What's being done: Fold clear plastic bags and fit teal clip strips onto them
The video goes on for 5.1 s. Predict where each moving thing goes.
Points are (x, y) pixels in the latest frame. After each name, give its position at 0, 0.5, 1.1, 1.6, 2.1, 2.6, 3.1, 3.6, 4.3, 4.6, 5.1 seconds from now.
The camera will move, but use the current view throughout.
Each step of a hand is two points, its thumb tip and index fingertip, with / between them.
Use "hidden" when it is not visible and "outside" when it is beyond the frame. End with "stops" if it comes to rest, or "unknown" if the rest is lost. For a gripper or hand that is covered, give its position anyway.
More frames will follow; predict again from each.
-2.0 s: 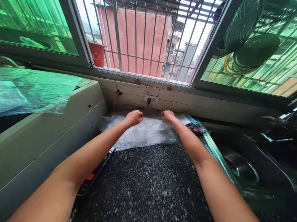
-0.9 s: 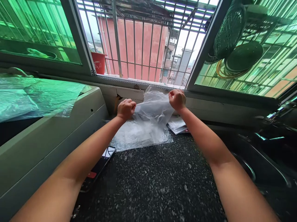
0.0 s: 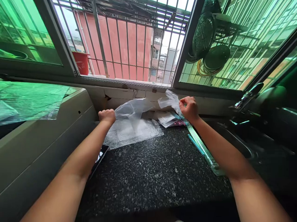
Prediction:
crinkled clear plastic bag: (170, 101) (164, 126) (158, 159) (143, 170) (139, 173) (145, 180) (149, 177) (150, 177) (152, 176) (153, 175) (149, 175)
flat translucent plastic bag: (131, 110) (136, 108) (126, 136) (126, 136) (126, 136) (126, 136) (126, 133) (126, 127) stops
left hand: (112, 115)/(112, 115) (142, 123)/(143, 121) (142, 157)/(142, 161) (123, 189)/(127, 190) (110, 197)/(114, 197) (105, 211)/(110, 212) (120, 155)/(121, 156) (113, 143)/(113, 144) (129, 180)/(127, 184) (128, 179)/(123, 186) (189, 210)/(186, 213)
right hand: (180, 102)/(179, 104) (175, 122)/(175, 125) (163, 167)/(162, 170) (166, 152)/(163, 153) (160, 150)/(161, 153) (174, 155)/(172, 157) (178, 156)/(175, 158) (180, 158)/(176, 158) (176, 154)/(181, 159) (179, 156)/(181, 157) (180, 154)/(180, 156)

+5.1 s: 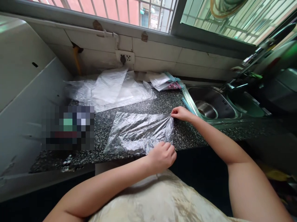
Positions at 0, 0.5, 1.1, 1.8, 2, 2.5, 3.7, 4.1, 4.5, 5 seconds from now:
crinkled clear plastic bag: (141, 133) (141, 133) (142, 133) (132, 131) (129, 132) (127, 134) stops
left hand: (174, 154)/(171, 156) (173, 156)/(175, 153) (175, 153)/(171, 157) (126, 149)/(127, 152) (111, 152)/(113, 155) (104, 154)/(106, 158) (140, 155)/(137, 149) (124, 140)/(125, 138) (122, 124)/(122, 125) (136, 111)/(139, 111)
right hand: (171, 115)/(171, 117) (171, 115)/(172, 117) (171, 115)/(173, 117) (140, 105)/(141, 106) (127, 108)/(128, 108) (118, 113)/(120, 111) (145, 113)/(147, 114) (145, 110)/(148, 113) (144, 114)/(145, 114) (142, 111)/(145, 111)

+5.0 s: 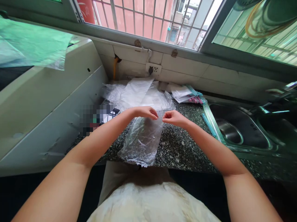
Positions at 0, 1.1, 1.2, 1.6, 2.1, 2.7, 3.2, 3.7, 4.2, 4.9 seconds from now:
crinkled clear plastic bag: (144, 138) (151, 118) (150, 123) (148, 144) (146, 153) (146, 148) (146, 142) (147, 136) stops
left hand: (156, 119)/(158, 119) (140, 107)/(138, 109) (138, 116)/(135, 120) (132, 157)/(133, 160) (133, 174)/(131, 179) (130, 169)/(132, 176) (130, 157)/(131, 162) (137, 127)/(135, 129) (133, 142)/(130, 127) (136, 149)/(138, 146)
right hand: (162, 120)/(164, 121) (175, 112)/(175, 115) (174, 122)/(173, 126) (170, 160)/(169, 163) (163, 163)/(164, 163) (166, 146)/(165, 147) (161, 152)/(162, 150) (163, 137)/(165, 141) (162, 136)/(164, 140) (163, 149)/(164, 148)

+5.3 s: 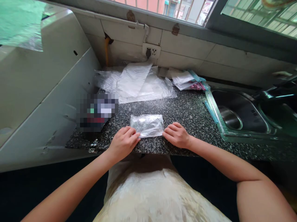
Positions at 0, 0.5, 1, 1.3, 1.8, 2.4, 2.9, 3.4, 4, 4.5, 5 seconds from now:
crinkled clear plastic bag: (147, 126) (150, 124) (157, 123) (162, 120) (164, 113) (161, 110) (158, 111) (160, 113) (160, 114) (161, 115) (159, 116)
left hand: (139, 137)/(139, 136) (148, 139)/(145, 130) (145, 127)/(145, 123) (147, 121)/(147, 123) (149, 109)/(148, 114) (146, 112)/(147, 115) (149, 114)/(148, 117) (150, 116)/(149, 120) (149, 116)/(149, 119) (150, 118)/(149, 121) (152, 115)/(151, 118)
right hand: (165, 134)/(165, 135) (167, 127)/(168, 129) (176, 117)/(176, 120) (181, 112)/(181, 115) (183, 106)/(185, 110) (178, 96)/(179, 99) (173, 96)/(173, 100) (171, 97)/(172, 101) (171, 101)/(171, 105) (172, 101)/(172, 104) (167, 103)/(166, 107)

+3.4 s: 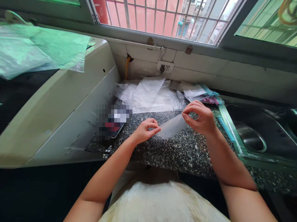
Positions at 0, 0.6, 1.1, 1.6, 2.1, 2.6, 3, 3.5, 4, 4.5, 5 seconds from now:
crinkled clear plastic bag: (171, 127) (171, 128) (173, 129) (170, 130) (168, 130) (170, 129) (170, 129) (178, 131) (174, 132) (171, 130) (168, 133)
left hand: (161, 129)/(160, 132) (161, 128)/(160, 131) (161, 130)/(160, 132) (163, 128)/(162, 131) (161, 128)/(161, 130) (161, 128)/(160, 130) (160, 127)/(161, 129) (175, 125)/(172, 128) (171, 127)/(169, 130) (169, 124)/(167, 128) (167, 124)/(166, 126)
right hand: (183, 113)/(184, 117) (183, 117)/(184, 121) (184, 117)/(184, 121) (179, 118)/(179, 122) (177, 121)/(178, 122) (177, 119)/(178, 119) (179, 119)/(179, 123) (183, 118)/(184, 122) (176, 120)/(178, 120) (176, 120)/(180, 124) (172, 124)/(175, 127)

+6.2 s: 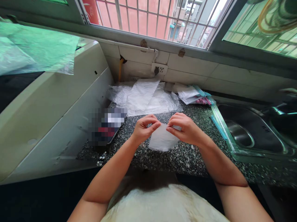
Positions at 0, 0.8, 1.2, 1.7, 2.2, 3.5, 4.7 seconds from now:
crinkled clear plastic bag: (163, 138) (165, 132) (165, 133) (165, 136) (165, 133) (167, 134) (163, 132)
left hand: (162, 124)/(161, 127) (157, 119)/(156, 124) (157, 120)/(158, 119) (161, 122)/(160, 125) (159, 121)/(157, 124) (160, 121)/(159, 123) (158, 119)/(157, 123)
right hand: (166, 128)/(169, 131) (171, 123)/(174, 126) (171, 123)/(173, 127) (169, 125)/(171, 129) (171, 122)/(173, 125) (170, 122)/(171, 125) (161, 128)/(162, 123)

